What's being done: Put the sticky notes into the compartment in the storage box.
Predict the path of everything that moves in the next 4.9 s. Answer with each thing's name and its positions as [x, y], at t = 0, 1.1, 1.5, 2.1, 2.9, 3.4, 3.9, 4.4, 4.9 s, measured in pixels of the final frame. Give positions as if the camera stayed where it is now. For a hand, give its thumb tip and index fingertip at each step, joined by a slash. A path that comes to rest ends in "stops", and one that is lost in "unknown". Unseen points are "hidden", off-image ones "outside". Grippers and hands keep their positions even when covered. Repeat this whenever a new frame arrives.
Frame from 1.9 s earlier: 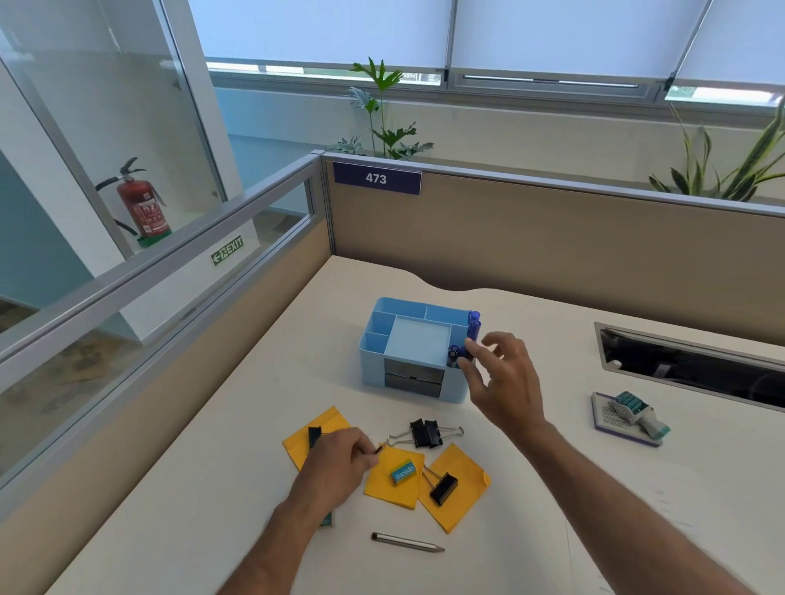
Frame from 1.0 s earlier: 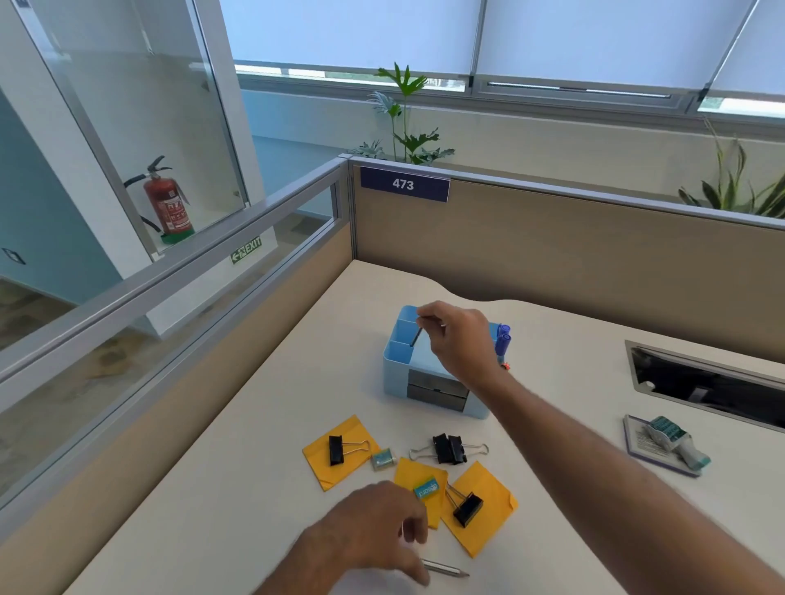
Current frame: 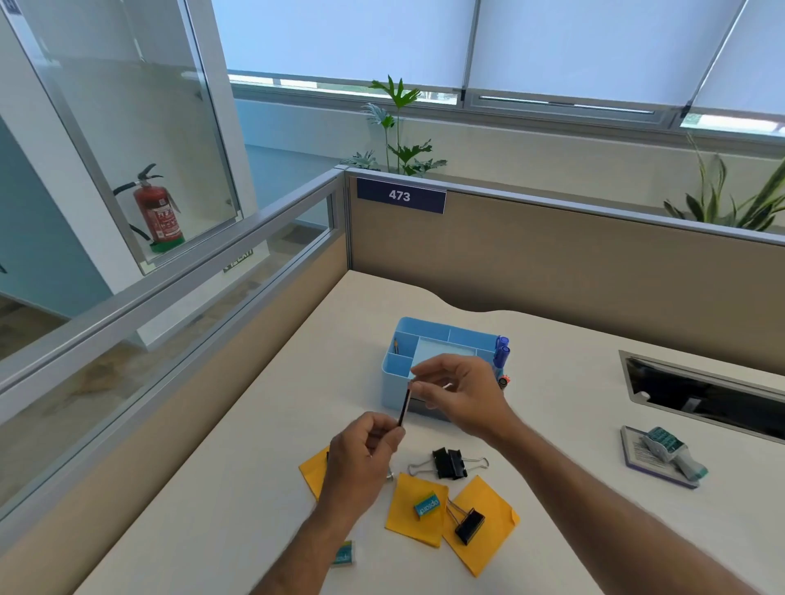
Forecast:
short striped pencil: [405, 405] [434, 348] hidden hidden hidden hidden hidden hidden hidden
teal and white eraser: hidden [385, 463] [392, 370] hidden hidden hidden hidden hidden hidden
teal and white eraser: [426, 505] [426, 505] [426, 505] [432, 473] [394, 352] hidden hidden hidden hidden
teal and white eraser: [342, 555] [342, 555] [342, 555] [342, 555] [342, 555] [337, 553] [421, 434] [423, 384] hidden
left hand: [399, 432]/[398, 430] [398, 462]/[389, 449] [400, 372]/[394, 363] [415, 362]/[400, 351] [398, 359]/[397, 345] [404, 359]/[399, 354] [438, 399]/[437, 392] [420, 390]/[423, 369] [402, 358]/[395, 343]
right hand: [413, 385]/[412, 373] [418, 342]/[416, 339] [420, 468]/[427, 456] [416, 472]/[425, 443] [365, 499]/[370, 464] [353, 572]/[353, 572] [430, 450]/[434, 440] [456, 442]/[464, 424] [481, 524]/[498, 492]

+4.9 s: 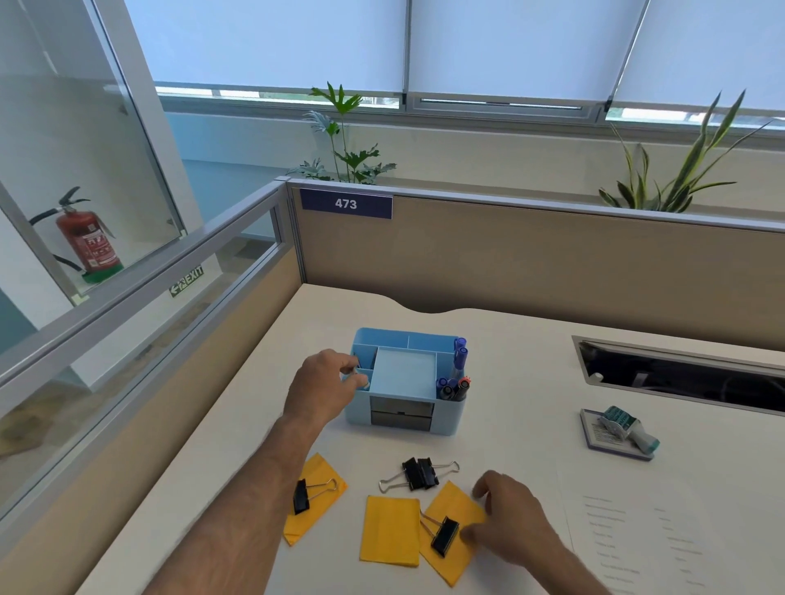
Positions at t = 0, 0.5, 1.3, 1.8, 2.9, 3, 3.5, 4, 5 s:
yellow sticky note pad: [451, 530] [455, 504] [410, 388] [384, 320] [388, 334] stops
yellow sticky note pad: [390, 530] [390, 530] [390, 530] [382, 517] [391, 404] [388, 398] [384, 309] [391, 312] hidden
yellow sticky note pad: [314, 497] [314, 497] [314, 497] [314, 497] [314, 497] [314, 497] [314, 497] [313, 500] [351, 404]
left hand: [362, 371]/[353, 357] [370, 373]/[364, 360] [386, 383]/[386, 366] [366, 307]/[378, 305] [405, 403]/[394, 396] [397, 391]/[383, 387] [366, 311]/[381, 305] [375, 318]/[388, 310] [388, 336]/[383, 345]
right hand: [457, 531]/[470, 496] [468, 493]/[472, 480] [413, 464]/[439, 440] [392, 541]/[388, 488] [402, 405]/[416, 403] [395, 410]/[413, 406] [338, 508]/[302, 443] [342, 516]/[317, 465] [397, 423]/[383, 418]

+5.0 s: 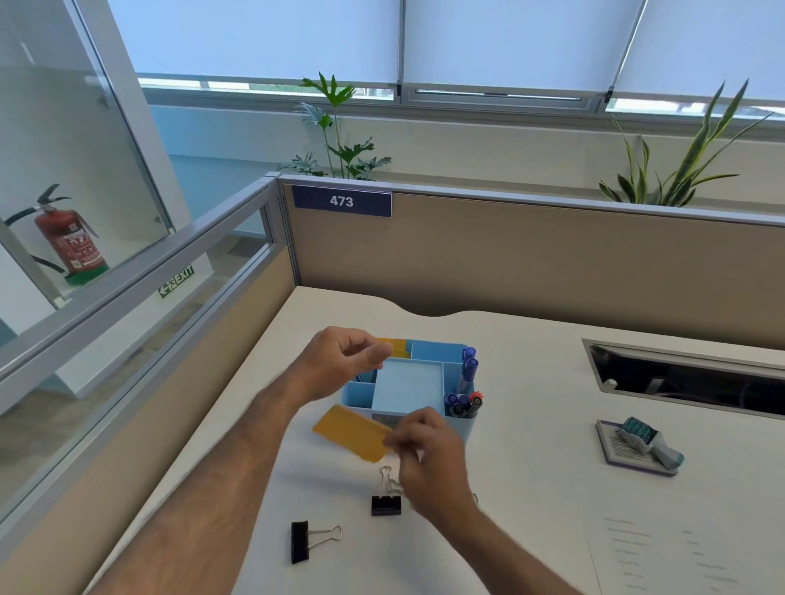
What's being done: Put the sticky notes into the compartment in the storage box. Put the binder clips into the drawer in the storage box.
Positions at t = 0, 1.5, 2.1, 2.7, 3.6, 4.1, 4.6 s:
yellow sticky note pad: [353, 433] [397, 346] hidden hidden hidden hidden hidden
black binder clip: [441, 495] [441, 495] [441, 495] [446, 504] [429, 464] [411, 454] [400, 457]
black binder clip: [422, 493] [422, 493] [422, 493] [422, 493] [422, 493] [422, 495] [437, 513]
translucent gray drawer: [404, 438] [404, 438] [419, 439] [415, 465] [405, 496] stops
left hand: [393, 351]/[387, 360] [386, 349]/[393, 342] [416, 454]/[411, 435] [399, 474]/[392, 476] [433, 475]/[425, 449] [410, 462]/[406, 438] [394, 448]/[396, 434]
right hand: [403, 445]/[388, 441] [446, 510]/[491, 457] [459, 516]/[464, 482] [473, 511]/[473, 508] [442, 490]/[448, 490] [419, 533]/[417, 507] [449, 550]/[435, 534]

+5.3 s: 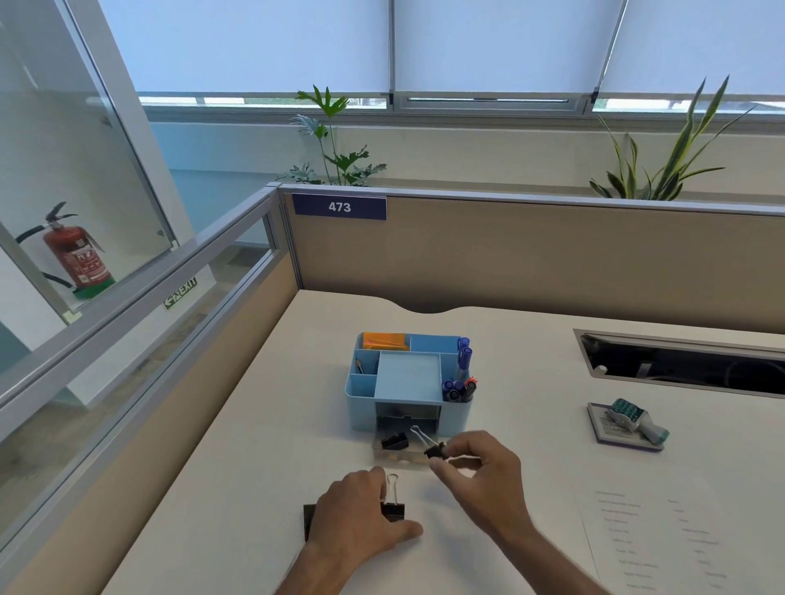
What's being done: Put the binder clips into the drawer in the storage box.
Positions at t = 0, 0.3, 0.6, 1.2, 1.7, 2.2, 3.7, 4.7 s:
black binder clip: [435, 453] [425, 440] [416, 442] hidden hidden hidden hidden hidden
black binder clip: [392, 512] [394, 511] [394, 511] [396, 472] [404, 441] hidden hidden hidden
black binder clip: [309, 521] [309, 521] [309, 521] [309, 521] [311, 516] [341, 493] [401, 439] [388, 451]
translucent gray drawer: [405, 450] [405, 450] [405, 450] [405, 450] [405, 450] [405, 450] [405, 450] [385, 467]
left hand: [427, 528]/[386, 498] [412, 518]/[388, 499] [415, 518]/[394, 497] [414, 506]/[390, 448] [342, 547]/[330, 489] [369, 510]/[350, 483] [395, 518]/[357, 475] [395, 517]/[356, 457]
right hand: [433, 466]/[442, 461] [408, 448]/[415, 440] [410, 440]/[411, 443] [412, 443]/[409, 435] [415, 444]/[414, 444] [420, 462]/[407, 449] [415, 445]/[404, 443] [406, 471]/[404, 466]

